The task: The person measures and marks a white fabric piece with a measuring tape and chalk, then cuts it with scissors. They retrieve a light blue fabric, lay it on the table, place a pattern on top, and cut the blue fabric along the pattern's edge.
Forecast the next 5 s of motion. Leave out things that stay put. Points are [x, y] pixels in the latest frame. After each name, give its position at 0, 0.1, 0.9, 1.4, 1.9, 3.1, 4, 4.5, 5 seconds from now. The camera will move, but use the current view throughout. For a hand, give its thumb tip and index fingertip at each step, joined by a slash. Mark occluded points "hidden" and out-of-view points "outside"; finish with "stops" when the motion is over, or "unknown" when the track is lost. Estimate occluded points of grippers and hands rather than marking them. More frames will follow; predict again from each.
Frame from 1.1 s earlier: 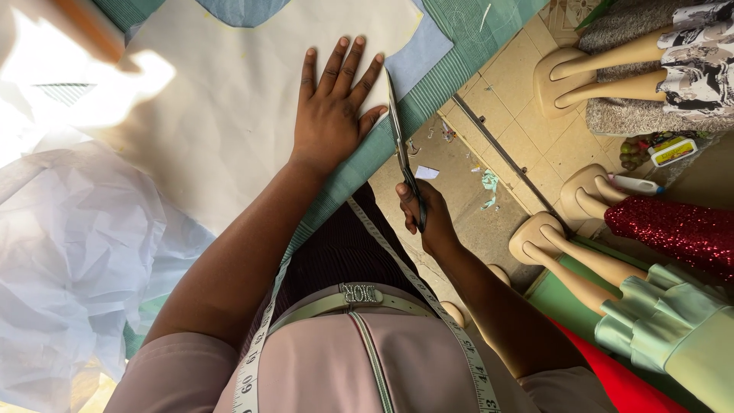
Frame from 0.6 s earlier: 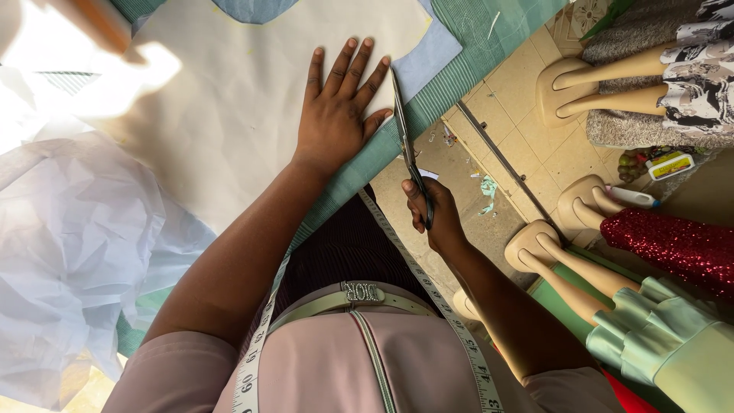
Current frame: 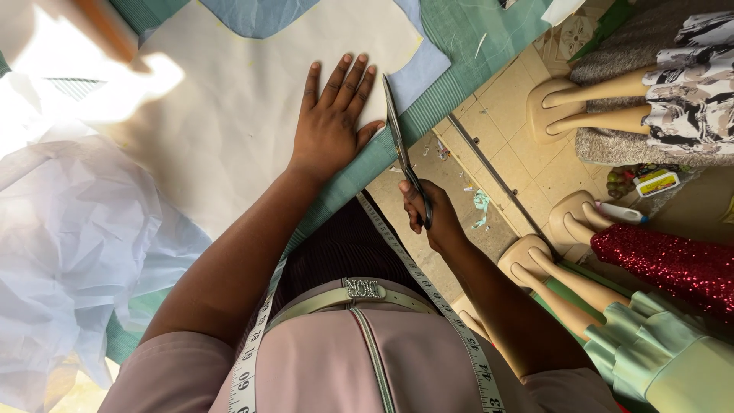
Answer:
black-handled metal scissors: [404, 161] [411, 163] [480, 77] [479, 70] [472, 80] [453, 54] outside outside outside
left hand: [387, 121]/[374, 67] [387, 121]/[376, 67] [465, 114]/[435, 68] [452, 96]/[436, 60] [435, 70]/[433, 64] [437, 72]/[435, 70] [447, 68]/[443, 64] [448, 73]/[442, 62] [447, 78]/[440, 62]
right hand: [399, 182]/[412, 203] [412, 190]/[425, 212] [493, 97]/[505, 103] [498, 100]/[506, 107] [494, 103]/[497, 114] [467, 73]/[474, 89] outside outside outside

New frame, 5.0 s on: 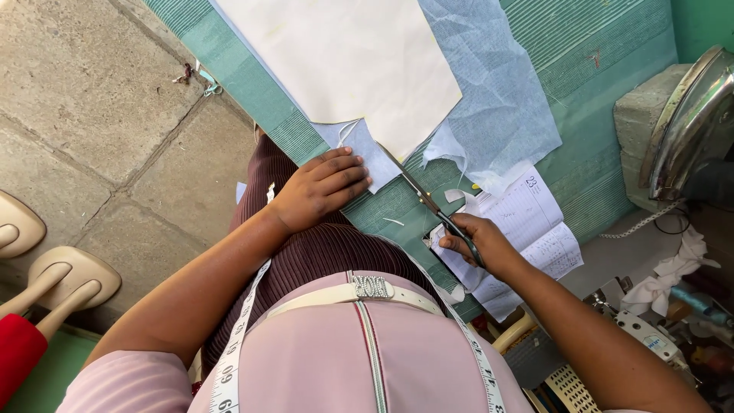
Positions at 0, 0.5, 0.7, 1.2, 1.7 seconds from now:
black-handled metal scissors: [427, 200] [406, 195] [402, 192] [399, 188] [401, 230]
small light blue fabric offcut: [365, 154] [364, 154] [363, 153] [362, 155] [347, 193]
left hand: [356, 188]/[372, 181] [353, 188]/[370, 182] [353, 187]/[370, 182] [352, 191]/[366, 185] [293, 129]/[308, 116]
right hand: [439, 239]/[449, 244] [414, 233]/[421, 244] [410, 230]/[414, 242] [407, 227]/[412, 239] [416, 270]/[429, 271]

